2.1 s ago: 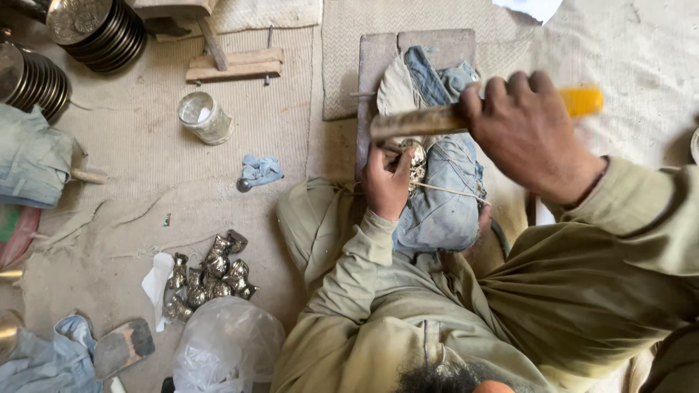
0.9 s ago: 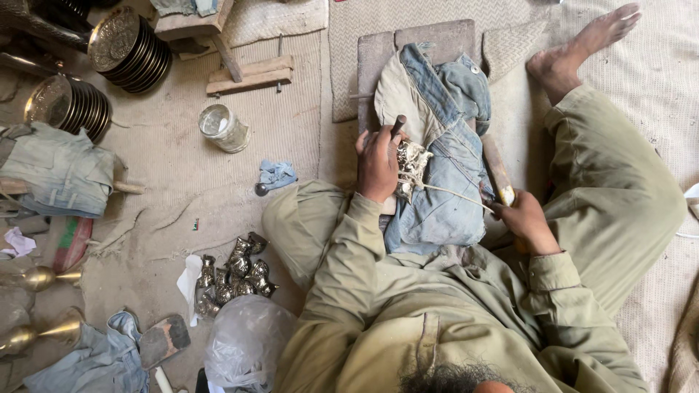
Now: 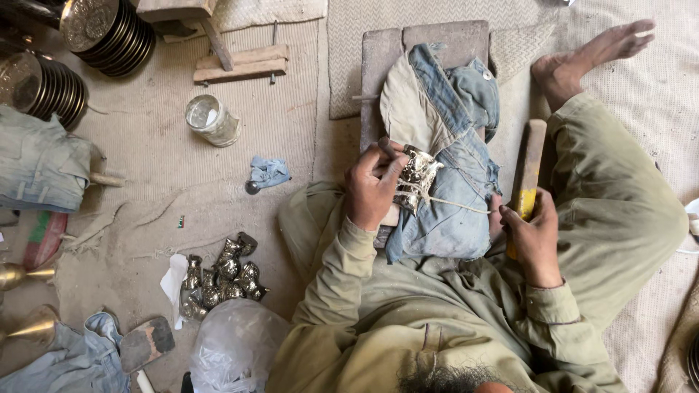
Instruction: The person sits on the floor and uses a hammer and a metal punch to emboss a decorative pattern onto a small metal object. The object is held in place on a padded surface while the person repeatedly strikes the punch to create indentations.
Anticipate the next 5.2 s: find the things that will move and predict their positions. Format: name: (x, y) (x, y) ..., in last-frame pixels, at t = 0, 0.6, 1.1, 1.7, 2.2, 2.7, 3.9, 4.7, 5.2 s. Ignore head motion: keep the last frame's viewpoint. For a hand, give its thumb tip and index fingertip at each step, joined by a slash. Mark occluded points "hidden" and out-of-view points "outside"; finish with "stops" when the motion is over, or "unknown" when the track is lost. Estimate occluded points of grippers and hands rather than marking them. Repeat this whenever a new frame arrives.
wooden mallet stick with yellow handle: (528, 186) (493, 125) (506, 122) (510, 133) (522, 135) (497, 130) (510, 138) (518, 144) (501, 147)
dark metal punch: (390, 150) (399, 146) (402, 140) (402, 141) (401, 142) (394, 145) hidden (394, 140) (394, 144)
left hand: (403, 157)/(399, 151) (411, 152)/(400, 145) (412, 149)/(401, 131) (415, 147)/(405, 133) (413, 149)/(404, 136) (407, 147)/(393, 137) (413, 146)/(401, 143) (406, 150)/(397, 137) (409, 153)/(397, 144)
right hand: (502, 206)/(519, 190) (513, 141)/(487, 86) (525, 133)/(503, 91) (523, 146)/(490, 106) (536, 146)/(508, 107) (518, 138)/(502, 93) (520, 148)/(493, 119) (525, 153)/(496, 116) (503, 159)/(476, 126)

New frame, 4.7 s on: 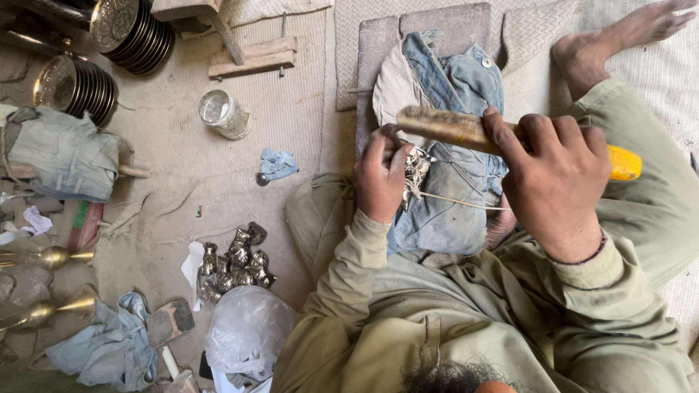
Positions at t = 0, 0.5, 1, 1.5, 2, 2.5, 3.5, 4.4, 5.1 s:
wooden mallet stick with yellow handle: (516, 141) (494, 145) (486, 150) (505, 145) (502, 136) (489, 144) (504, 128) (516, 124) (462, 143)
right hand: (524, 150)/(492, 112) (498, 158)/(467, 123) (487, 146)/(465, 119) (523, 152)/(497, 108) (507, 138)/(487, 110) (496, 139)/(473, 115) (520, 125)/(494, 114) (536, 130)/(495, 99) (478, 143)/(446, 114)

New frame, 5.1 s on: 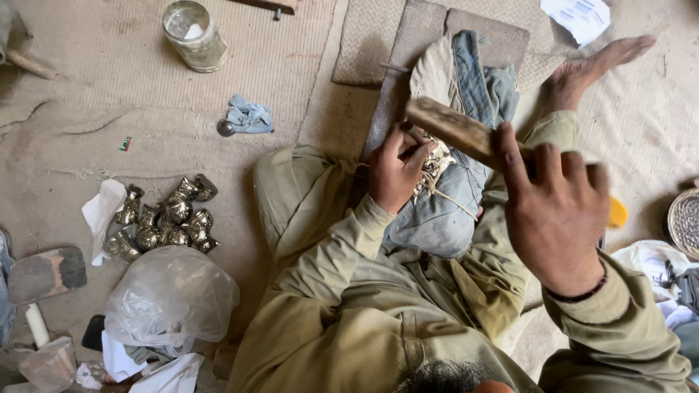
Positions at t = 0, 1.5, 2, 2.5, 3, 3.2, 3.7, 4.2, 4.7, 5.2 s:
wooden mallet stick with yellow handle: (513, 159) (518, 155) (527, 156) (535, 159) (494, 152) (511, 161) (508, 205) (522, 192) (547, 189) (577, 199)
dark metal punch: (415, 135) hidden (417, 151) (411, 142) (433, 141) (442, 140) (465, 139) (478, 151) stops
left hand: (433, 147)/(423, 140) (433, 149)/(420, 132) (437, 150)/(426, 139) (429, 148)/(420, 137) (424, 147)/(419, 136) (426, 150)/(412, 137) (456, 159)/(469, 125) (462, 172)/(499, 138) (464, 171)/(493, 141) (466, 172)/(499, 137)
right hand: (527, 164)/(512, 128) (534, 152)/(518, 123) (545, 151)/(526, 123) (547, 158)/(530, 128) (489, 139)/(478, 121) (509, 162)/(501, 130) (491, 225)/(509, 222) (515, 202)/(535, 188) (542, 202)/(558, 191) (543, 199)/(559, 190)

